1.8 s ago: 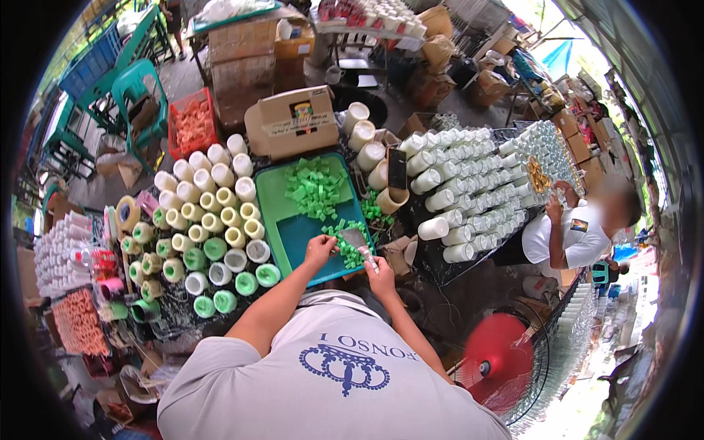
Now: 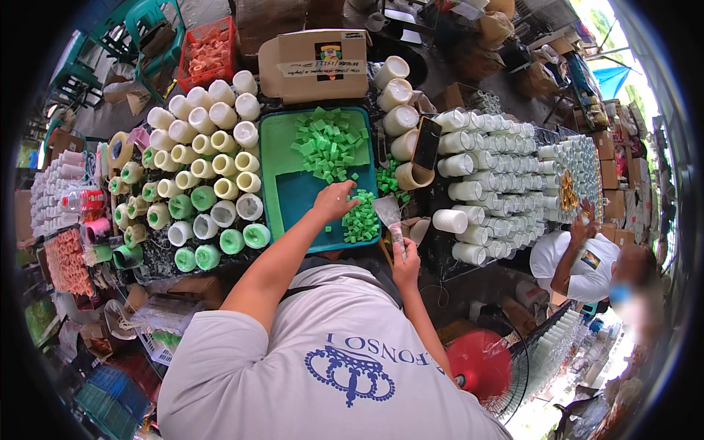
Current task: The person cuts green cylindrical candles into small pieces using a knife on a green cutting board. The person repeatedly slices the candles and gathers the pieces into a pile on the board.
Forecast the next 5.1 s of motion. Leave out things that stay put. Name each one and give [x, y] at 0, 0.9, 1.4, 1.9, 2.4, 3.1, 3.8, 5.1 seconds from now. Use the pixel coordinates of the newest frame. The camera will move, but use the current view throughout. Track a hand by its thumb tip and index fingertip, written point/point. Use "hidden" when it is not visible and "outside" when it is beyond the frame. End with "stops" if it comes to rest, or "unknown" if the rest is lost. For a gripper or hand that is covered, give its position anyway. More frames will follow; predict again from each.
metal scraper with pale handle: [392, 221] [327, 228] [312, 230] [307, 232] [313, 231] [308, 200] [300, 202] [334, 203]
left hand: [354, 197]/[350, 186] [276, 265]/[277, 259] [281, 261]/[279, 243] [283, 261]/[281, 241] [282, 263]/[276, 240] [286, 266]/[277, 240] [284, 260]/[273, 241] [312, 226]/[301, 209]
right hand: [396, 243]/[399, 240] [341, 232]/[347, 225] [326, 231]/[330, 224] [317, 234]/[323, 227] [319, 232]/[328, 226] [310, 199]/[318, 195] [303, 202]/[310, 197] [350, 214]/[354, 206]

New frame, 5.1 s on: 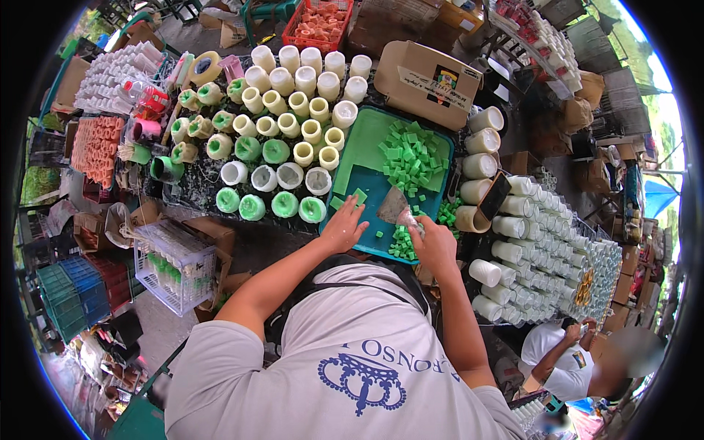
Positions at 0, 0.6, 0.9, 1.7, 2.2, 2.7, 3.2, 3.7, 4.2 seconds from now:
metal scraper with pale handle: [401, 213] [352, 177] [348, 179] [347, 176] [349, 176] [411, 218] [405, 244] [414, 247] [392, 219]
left hand: [365, 224]/[361, 205] [324, 232]/[317, 236] [325, 230]/[320, 229] [327, 231]/[323, 231] [327, 231]/[324, 232] [366, 217]/[363, 198] [363, 203]/[354, 177] [360, 220]/[364, 197] [349, 204]/[355, 191]
right hand: [412, 228]/[417, 224] [358, 176]/[362, 177] [354, 175]/[359, 176] [350, 173]/[356, 175] [350, 171]/[357, 176] [420, 230]/[422, 223] [417, 261]/[419, 253] [424, 265]/[426, 257] [405, 231]/[406, 228]

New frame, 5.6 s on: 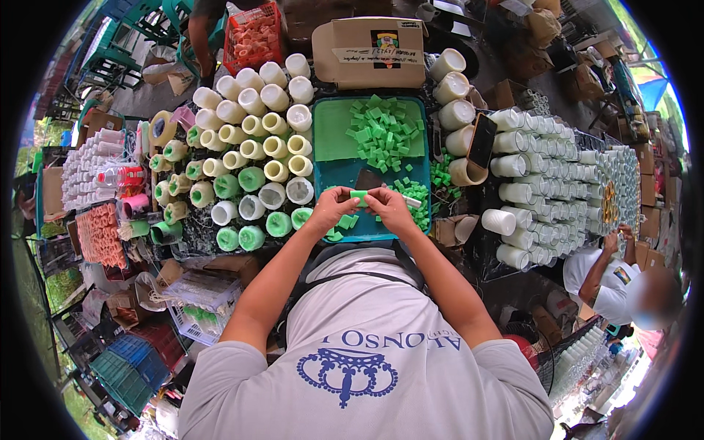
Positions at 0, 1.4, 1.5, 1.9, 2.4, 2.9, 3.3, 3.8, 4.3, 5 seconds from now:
left hand: [357, 199]/[355, 194] [332, 222]/[330, 210] [332, 235]/[330, 225] [342, 231]/[338, 221] [352, 219]/[347, 211] [335, 241]/[331, 234] [340, 220]/[335, 210] [362, 220]/[356, 203] [364, 215]/[360, 207] [352, 217]/[354, 215]
right hand: [365, 198]/[363, 197] [355, 227]/[349, 214] [348, 228]/[344, 214] [349, 220]/[352, 213] [359, 213]/[358, 205] [337, 196]/[328, 182] [350, 196]/[353, 184] [375, 207]/[374, 199] [373, 216]/[374, 203] [361, 213]/[358, 213]

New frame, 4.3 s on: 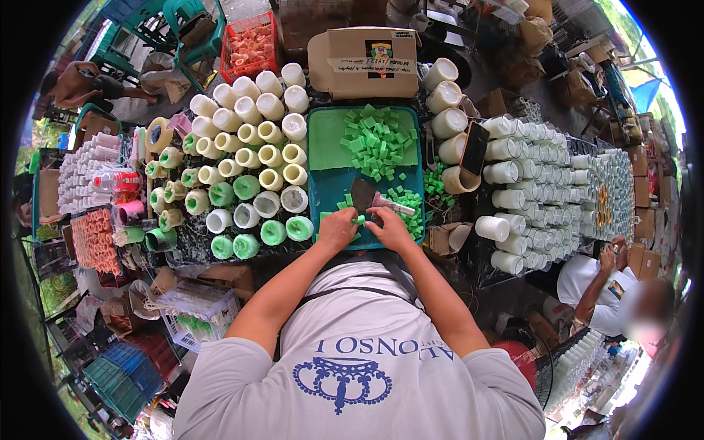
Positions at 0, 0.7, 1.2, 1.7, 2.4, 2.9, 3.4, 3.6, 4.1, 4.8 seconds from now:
green wax strip: [359, 220] [353, 231] [344, 219] hidden hidden hidden hidden hidden hidden hidden
left hand: [358, 226]/[354, 217] [346, 227]/[349, 225] [343, 224]/[340, 213] [324, 262]/[320, 256] [342, 221]/[334, 206] [336, 216]/[337, 208] [345, 217]/[341, 211] [342, 214]/[342, 212] [336, 218]/[336, 208] [313, 246]/[314, 240]
right hand: [367, 226]/[368, 213] [355, 223]/[352, 224] [350, 222]/[353, 220] [330, 228]/[327, 209] [358, 209]/[355, 207] [360, 216]/[358, 215] [346, 213]/[346, 207] [348, 209]/[348, 206] [348, 205]/[347, 201] [321, 251]/[322, 237]

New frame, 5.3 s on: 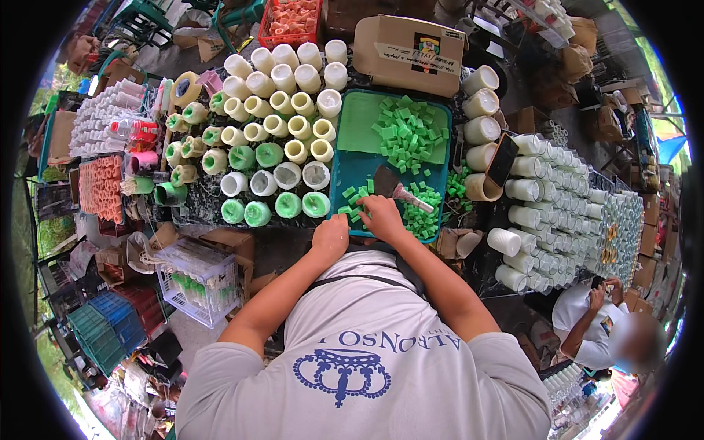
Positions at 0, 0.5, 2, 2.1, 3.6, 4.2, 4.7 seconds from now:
left hand: [347, 229]/[339, 222] [348, 218]/[340, 211] [351, 212]/[351, 214] [351, 212]/[352, 214] [367, 206]/[361, 183] [360, 211]/[357, 192] [391, 167]/[386, 157]
right hand: [360, 215]/[360, 202] [348, 206]/[348, 203] [357, 211]/[353, 210] [357, 211]/[353, 210] [390, 164]/[406, 139] [394, 138]/[397, 118] [412, 129]/[409, 124]

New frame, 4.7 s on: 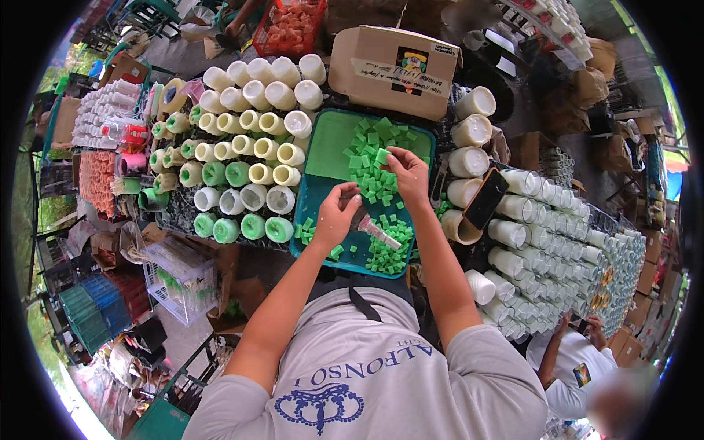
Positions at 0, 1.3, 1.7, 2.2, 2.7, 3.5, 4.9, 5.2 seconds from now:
square green wax chunk: [382, 157] [318, 232] [321, 236] [318, 236] [327, 233] hidden hidden hidden
left hand: [358, 198]/[355, 186] [317, 234]/[319, 237] [319, 235]/[321, 239] [318, 235]/[322, 238] [321, 235]/[322, 232] [330, 229]/[329, 227] [352, 222]/[350, 214] [353, 221]/[352, 217]
right hand: [386, 157]/[385, 150] [322, 232]/[321, 231] [322, 239]/[323, 233] [321, 241]/[323, 235] [334, 240]/[334, 232] [373, 232]/[376, 221] [380, 226]/[383, 229] [368, 222]/[379, 227]

